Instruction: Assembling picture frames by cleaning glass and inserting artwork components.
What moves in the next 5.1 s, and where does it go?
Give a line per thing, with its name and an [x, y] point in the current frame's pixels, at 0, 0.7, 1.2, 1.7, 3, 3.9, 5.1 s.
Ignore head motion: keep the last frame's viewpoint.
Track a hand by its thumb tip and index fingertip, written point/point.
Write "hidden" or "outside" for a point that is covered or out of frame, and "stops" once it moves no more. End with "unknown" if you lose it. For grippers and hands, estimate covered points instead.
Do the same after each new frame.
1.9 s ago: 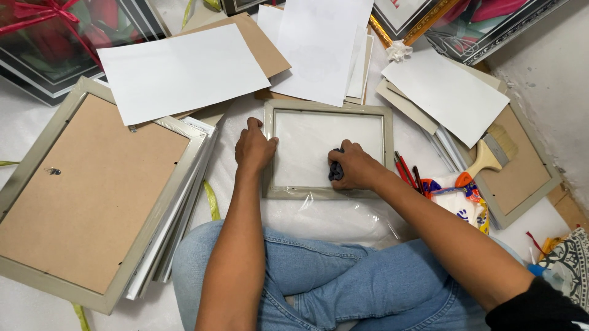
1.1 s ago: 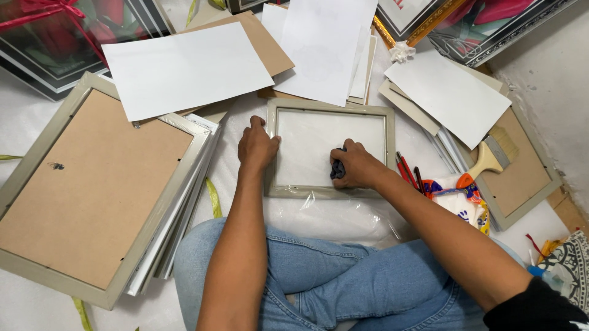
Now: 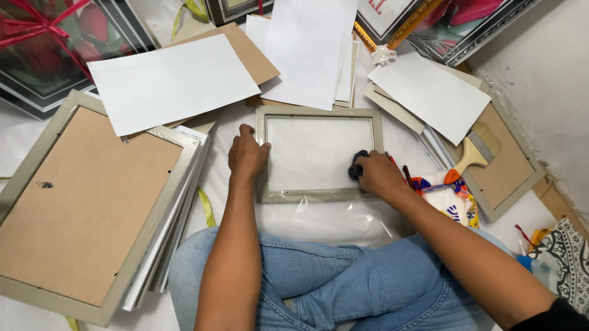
dark gray cleaning cloth: [357, 165] [328, 163] [287, 172] [272, 128] [346, 150] [334, 169] [360, 125]
left hand: [265, 144]/[250, 133] [265, 143]/[250, 133] [263, 142]/[252, 135] [265, 143]/[251, 131] [328, 129]/[329, 129] [329, 141]/[332, 146] [268, 152]/[253, 129]
right hand: [364, 177]/[357, 164] [334, 177]/[327, 165] [291, 187]/[280, 159] [275, 139]/[272, 112] [370, 130]/[351, 130] [345, 139]/[331, 139] [357, 130]/[367, 125]

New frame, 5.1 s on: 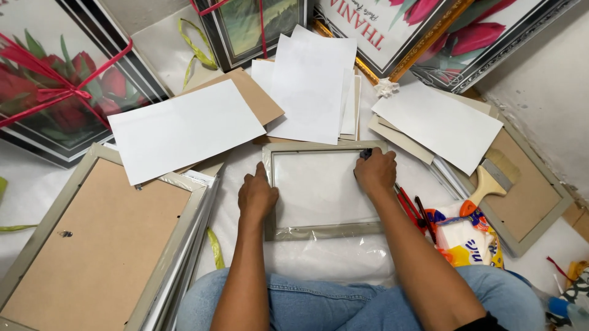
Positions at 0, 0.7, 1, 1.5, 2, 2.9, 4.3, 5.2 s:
dark gray cleaning cloth: [365, 156] [298, 166] [371, 168] [280, 180] [368, 185] [375, 191] [338, 190] [369, 179]
right hand: [363, 162]/[373, 156] [301, 180]/[299, 162] [374, 178]/[379, 161] [281, 189]/[282, 172] [376, 191]/[377, 179] [382, 202]/[384, 182] [339, 203]/[347, 185] [371, 189]/[379, 176]

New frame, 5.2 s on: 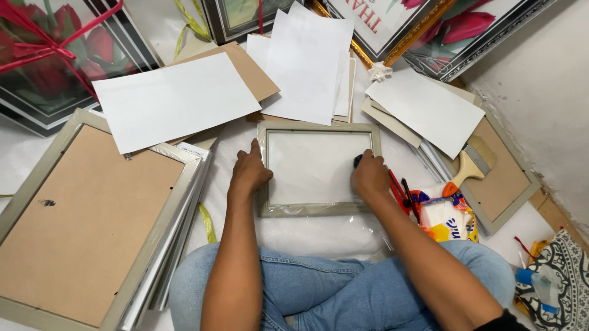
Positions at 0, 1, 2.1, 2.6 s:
dark gray cleaning cloth: [358, 162] [342, 147] [302, 144] [334, 163]
right hand: [360, 171]/[368, 159] [344, 155]/[349, 148] [304, 153]/[309, 143] [339, 171]/[341, 154]

